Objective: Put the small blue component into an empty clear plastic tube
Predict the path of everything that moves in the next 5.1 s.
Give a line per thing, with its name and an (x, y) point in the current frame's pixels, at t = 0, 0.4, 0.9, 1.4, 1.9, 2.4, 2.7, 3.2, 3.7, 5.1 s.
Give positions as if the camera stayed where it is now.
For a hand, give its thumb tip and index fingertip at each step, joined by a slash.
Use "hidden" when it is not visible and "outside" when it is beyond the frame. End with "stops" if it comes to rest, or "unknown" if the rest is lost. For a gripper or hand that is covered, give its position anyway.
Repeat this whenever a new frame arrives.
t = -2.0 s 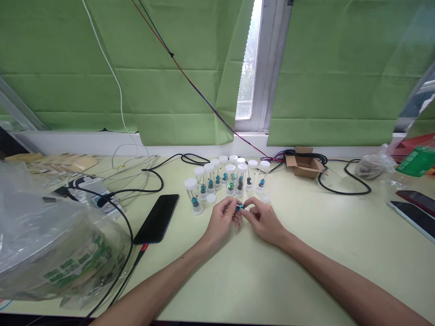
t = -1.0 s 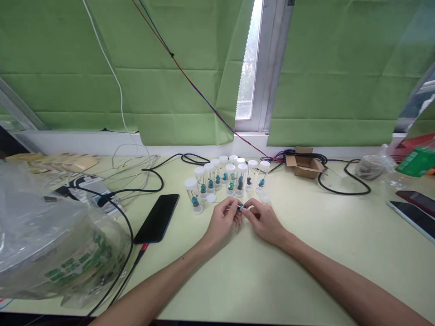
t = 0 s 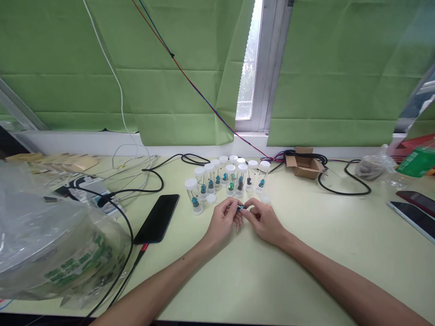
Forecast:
right hand: (244, 211)/(246, 213) (246, 206)/(251, 221) (244, 212)/(245, 211) (246, 207)/(251, 221) (243, 213)/(244, 210) (244, 210)/(251, 221) (246, 206)/(250, 220) (243, 213)/(246, 216) (245, 208)/(249, 222) (244, 209)/(245, 213)

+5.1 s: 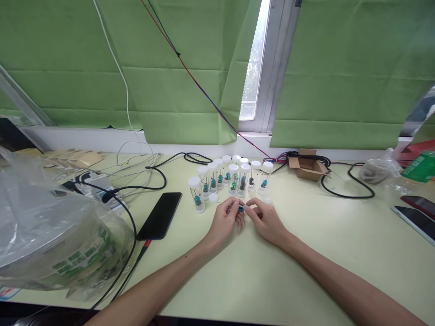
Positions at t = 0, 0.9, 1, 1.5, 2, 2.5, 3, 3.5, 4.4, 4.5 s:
small blue component with wire leads: (241, 209) (241, 209) (242, 209) (242, 208) (244, 208) (244, 210) (243, 209) (244, 217) (250, 216) (249, 219)
left hand: (241, 200)/(245, 209) (241, 201)/(246, 210) (241, 201)/(246, 211) (240, 201)/(244, 209) (243, 203)/(245, 211) (245, 202)/(246, 212) (242, 202)/(245, 212) (248, 220)/(258, 228) (251, 222)/(245, 236) (244, 213)/(241, 228)
right hand: (246, 208)/(247, 212) (246, 209)/(249, 218) (246, 208)/(251, 219) (245, 211)/(246, 210) (246, 211)/(247, 214) (245, 210)/(249, 218) (248, 206)/(248, 211) (247, 213)/(244, 209) (251, 206)/(253, 215) (250, 207)/(254, 218)

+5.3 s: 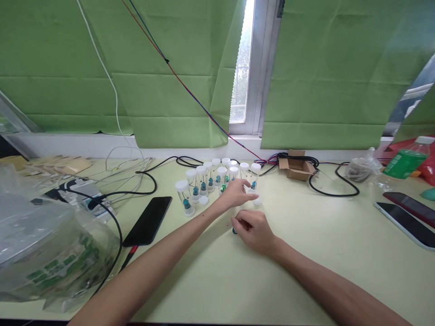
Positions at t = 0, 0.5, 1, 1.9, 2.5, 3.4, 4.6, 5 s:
small blue component with wire leads: (235, 230) (234, 230) (234, 230) (235, 225) (242, 208) (249, 202) (241, 207) (236, 209)
clear plastic tube: (249, 193) (255, 189) (252, 185) (229, 202) (229, 205) (235, 210) stops
left hand: (260, 196)/(253, 189) (267, 191)/(257, 186) (264, 185)/(259, 182) (231, 211)/(231, 203) (230, 211)/(231, 204) (231, 218)/(232, 211) (235, 218)/(235, 211) (236, 218)/(235, 210)
right hand: (235, 219)/(243, 231) (237, 218)/(245, 231) (237, 219)/(241, 231) (237, 209)/(239, 218) (250, 194)/(251, 207) (264, 189)/(268, 201) (254, 191)/(259, 201) (250, 193)/(254, 202)

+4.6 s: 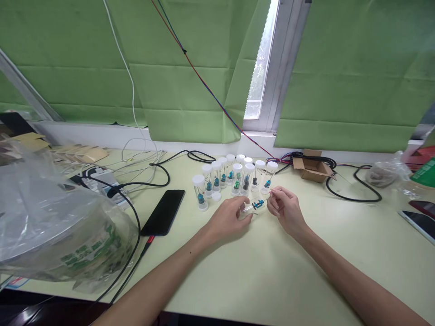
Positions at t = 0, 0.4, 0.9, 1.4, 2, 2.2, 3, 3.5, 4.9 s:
small blue component with wire leads: (258, 205) (254, 206) (251, 208) (250, 209) (246, 206) (244, 208) (241, 209) (242, 213) (241, 216)
right hand: (272, 189)/(277, 199) (269, 191)/(273, 200) (266, 194)/(270, 201) (265, 194)/(269, 202) (266, 192)/(269, 201) (265, 194)/(268, 203) (262, 196)/(266, 206) (262, 204)/(254, 206) (258, 212)/(260, 214)

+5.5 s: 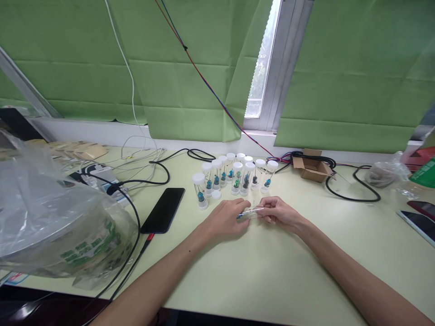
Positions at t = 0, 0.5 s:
small blue component with wire leads: (241, 216) (236, 207)
clear plastic tube: (248, 213) (244, 201)
left hand: (246, 219)/(251, 215) (246, 206)/(246, 203)
right hand: (257, 210)/(261, 214) (263, 194)/(257, 199)

